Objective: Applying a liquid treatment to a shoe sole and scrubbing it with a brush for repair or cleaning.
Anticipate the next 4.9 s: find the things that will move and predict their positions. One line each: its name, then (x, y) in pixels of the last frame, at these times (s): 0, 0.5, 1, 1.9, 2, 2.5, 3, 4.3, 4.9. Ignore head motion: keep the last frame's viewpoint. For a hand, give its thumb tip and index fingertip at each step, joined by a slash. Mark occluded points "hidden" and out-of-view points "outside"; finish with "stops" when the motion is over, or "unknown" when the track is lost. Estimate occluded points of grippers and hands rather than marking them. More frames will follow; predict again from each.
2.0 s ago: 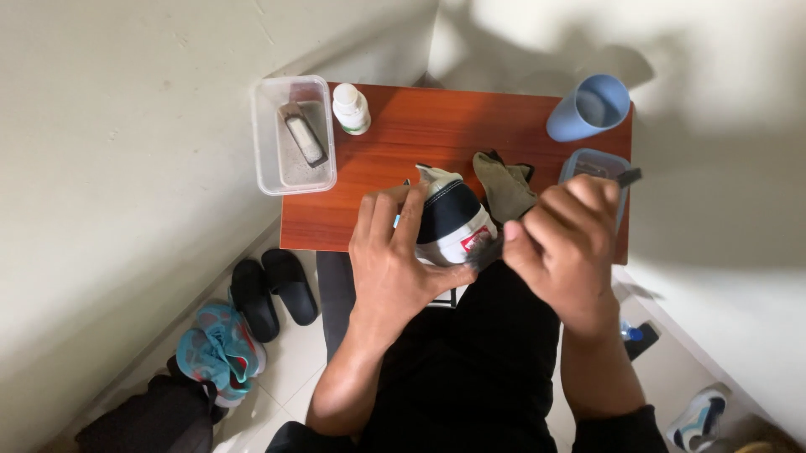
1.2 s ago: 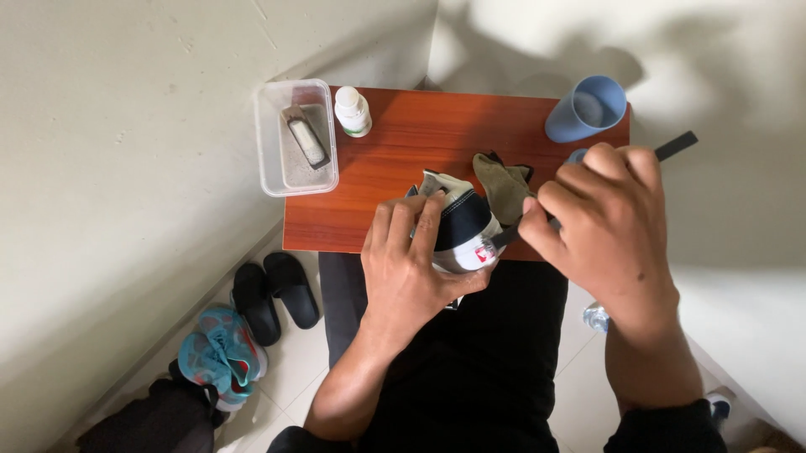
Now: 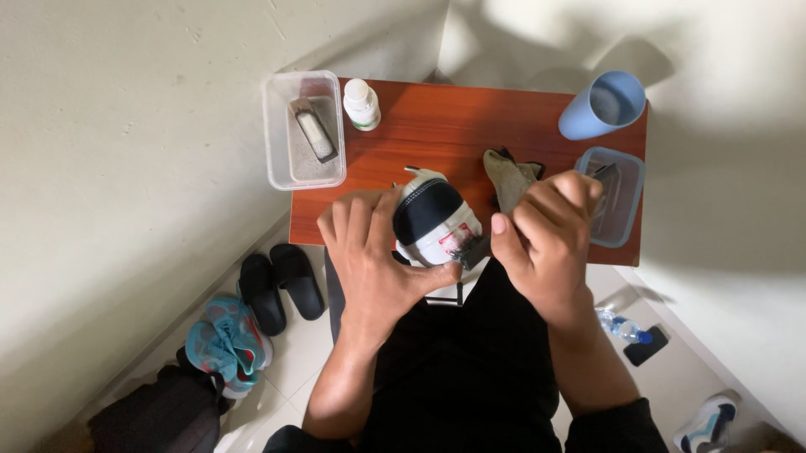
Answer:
black and white sneaker: (435, 223) (428, 226) (439, 223) (415, 209) (412, 207) (418, 214) (430, 219) (435, 221) (417, 222)
long black toothbrush: (479, 249) (492, 231) (493, 230) (474, 227) (476, 211) (482, 230) (483, 247) (489, 244) (479, 243)
left hand: (467, 256)/(401, 194) (459, 266)/(397, 198) (471, 262)/(411, 193) (444, 238)/(386, 179) (444, 242)/(381, 179) (450, 249)/(388, 184) (467, 258)/(403, 184) (471, 256)/(409, 187) (444, 263)/(392, 187)
right hand: (499, 212)/(528, 240) (504, 195)/(524, 225) (506, 193)/(529, 224) (491, 186)/(504, 222) (492, 177)/(501, 215) (499, 192)/(503, 230) (504, 216)/(518, 243) (514, 212)/(530, 237) (497, 204)/(514, 236)

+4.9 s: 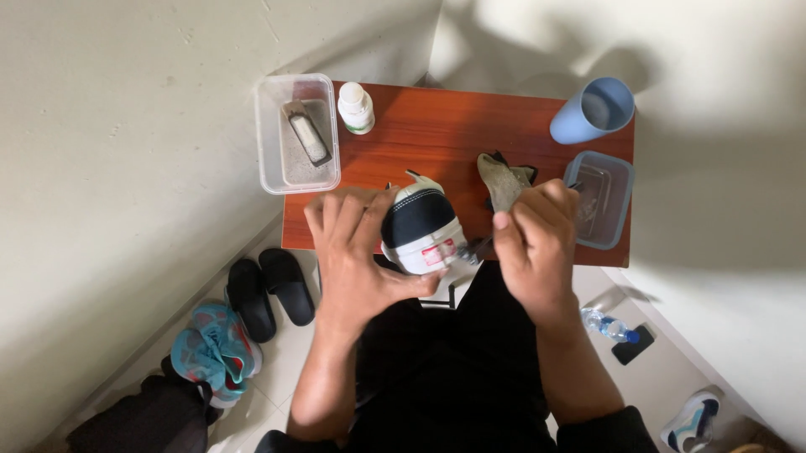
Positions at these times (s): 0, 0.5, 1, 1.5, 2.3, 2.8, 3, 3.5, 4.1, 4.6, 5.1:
black and white sneaker: (421, 228) (421, 238) (450, 250) (467, 251) (433, 238) (425, 237) (422, 232) (452, 218) (467, 211) (487, 205) (485, 203)
long black toothbrush: (481, 249) (469, 259) (496, 273) (506, 274) (491, 250) (480, 261) (484, 252) (502, 244) (516, 236) (520, 225) (498, 236)
left hand: (447, 269)/(396, 193) (439, 285)/(398, 204) (476, 301)/(435, 217) (491, 303)/(453, 221) (458, 286)/(404, 206) (452, 279)/(399, 202) (445, 279)/(392, 202) (482, 247)/(417, 186) (507, 242)/(433, 180) (524, 230)/(451, 172) (531, 238)/(456, 170)
right hand: (500, 210)/(515, 241) (486, 220)/(506, 249) (517, 230)/(541, 265) (530, 234)/(554, 267) (503, 204)/(524, 243) (493, 224)/(503, 252) (495, 214)/(501, 248) (535, 211)/(546, 242) (555, 193)/(580, 229) (561, 172)/(584, 212) (537, 188)/(553, 224)

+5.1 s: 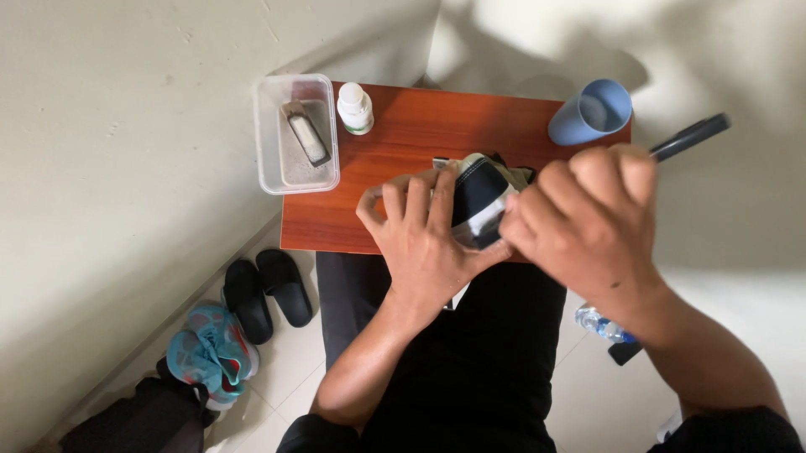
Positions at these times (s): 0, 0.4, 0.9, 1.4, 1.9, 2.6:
black and white sneaker: (479, 199) (481, 200) (470, 193) stops
long black toothbrush: (492, 232) (499, 225) (477, 238) (504, 212) (481, 230) (470, 234)
left hand: (525, 233)/(450, 166) (519, 226)/(451, 168) (512, 223)/(437, 159) (487, 209)/(423, 159) (506, 216)/(420, 159) (505, 225)/(429, 158)
right hand: (530, 183)/(546, 219) (539, 167)/(558, 210) (512, 189)/(529, 221) (546, 156)/(567, 202) (513, 183)/(538, 217) (505, 182)/(527, 222)

